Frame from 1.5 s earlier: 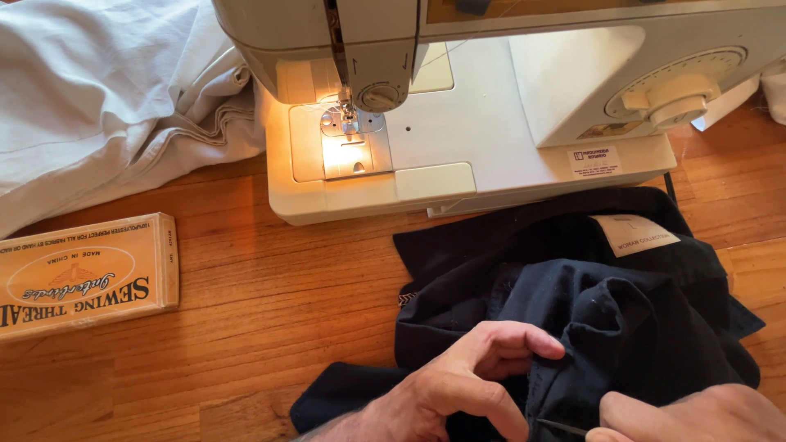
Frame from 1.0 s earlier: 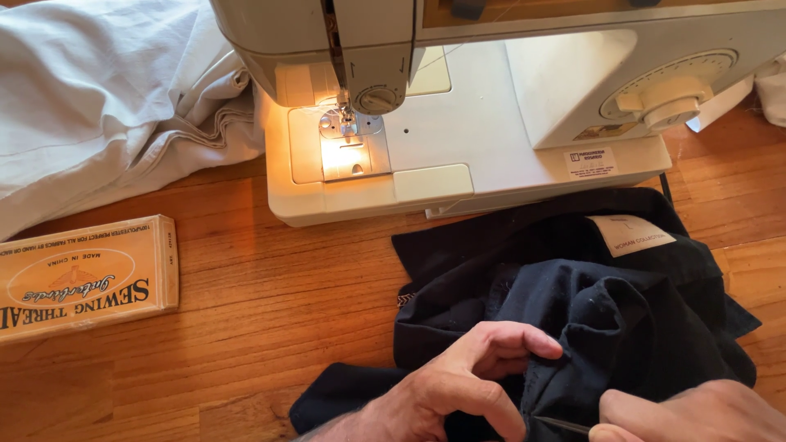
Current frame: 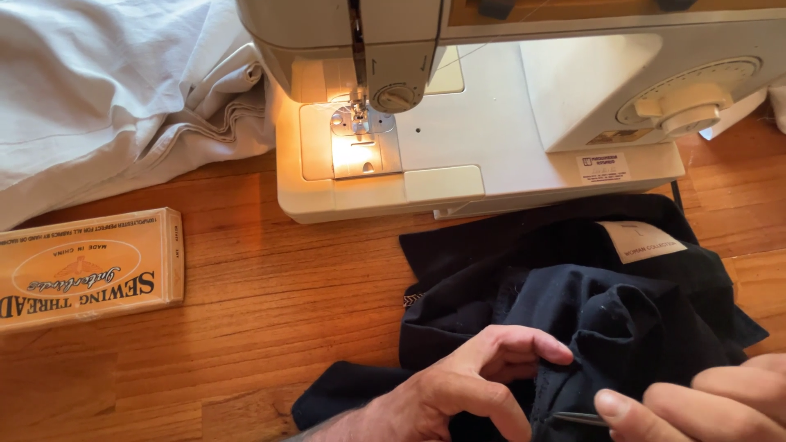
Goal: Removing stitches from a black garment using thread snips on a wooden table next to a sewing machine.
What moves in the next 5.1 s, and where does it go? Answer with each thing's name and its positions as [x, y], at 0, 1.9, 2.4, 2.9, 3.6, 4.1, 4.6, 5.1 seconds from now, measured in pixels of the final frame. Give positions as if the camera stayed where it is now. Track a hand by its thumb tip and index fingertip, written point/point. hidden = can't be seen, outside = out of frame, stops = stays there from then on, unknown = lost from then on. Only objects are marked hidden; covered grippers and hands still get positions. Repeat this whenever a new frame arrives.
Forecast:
black garment: [582, 322] [580, 321] [580, 319] [576, 318] [577, 334] [587, 355] [573, 352] [556, 346]
blue-handled thread snips: [592, 420] hidden hidden [570, 421] hidden hidden outside outside
left hand: outside outside outside outside outside outside outside/[509, 411] outside

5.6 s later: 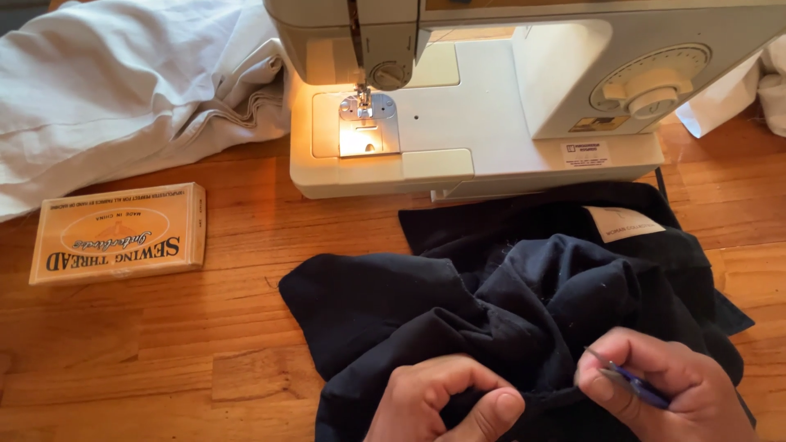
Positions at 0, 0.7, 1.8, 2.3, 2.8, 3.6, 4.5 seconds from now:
blue-handled thread snips: [631, 379] [604, 352] hidden hidden [550, 407] [589, 369] [614, 357]
left hand: [526, 394]/[513, 409] [495, 413]/[506, 415] [486, 372]/[501, 376] [493, 374]/[506, 372] [502, 384]/[512, 382] [499, 392]/[505, 398] [502, 403]/[509, 401]
right hand: [579, 375]/[593, 395] [567, 344]/[548, 358] unknown

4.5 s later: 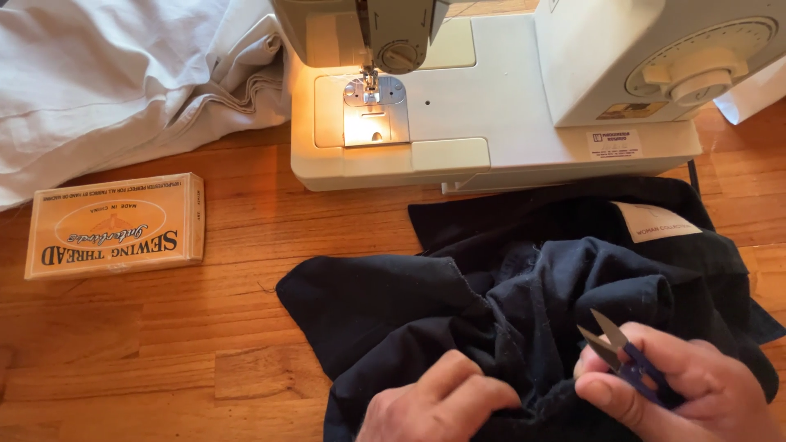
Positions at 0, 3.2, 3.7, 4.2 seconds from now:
blue-handled thread snips: [631, 361] hidden hidden [628, 420]
left hand: [511, 410]/[518, 407] outside [507, 438]/outside [508, 433]/[552, 399]

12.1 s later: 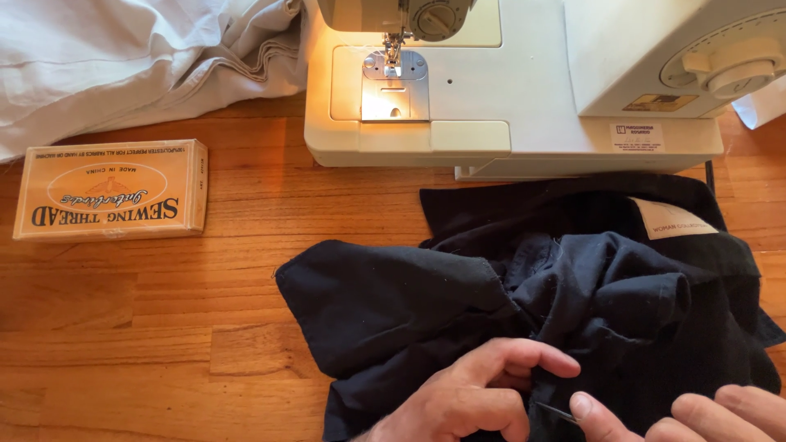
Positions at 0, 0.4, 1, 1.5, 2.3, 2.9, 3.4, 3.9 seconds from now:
black garment: [555, 307] [546, 311] [536, 323] [551, 337] [583, 331] [569, 300] [563, 299] [589, 287]
blue-handled thread snips: hidden [639, 426] outside hidden hidden outside [747, 339] [721, 323]
left hand: outside outside outside/[507, 441] outside [580, 427]/[511, 404] [504, 372]/[537, 396] [581, 403]/[575, 379] [582, 413]/[575, 388]

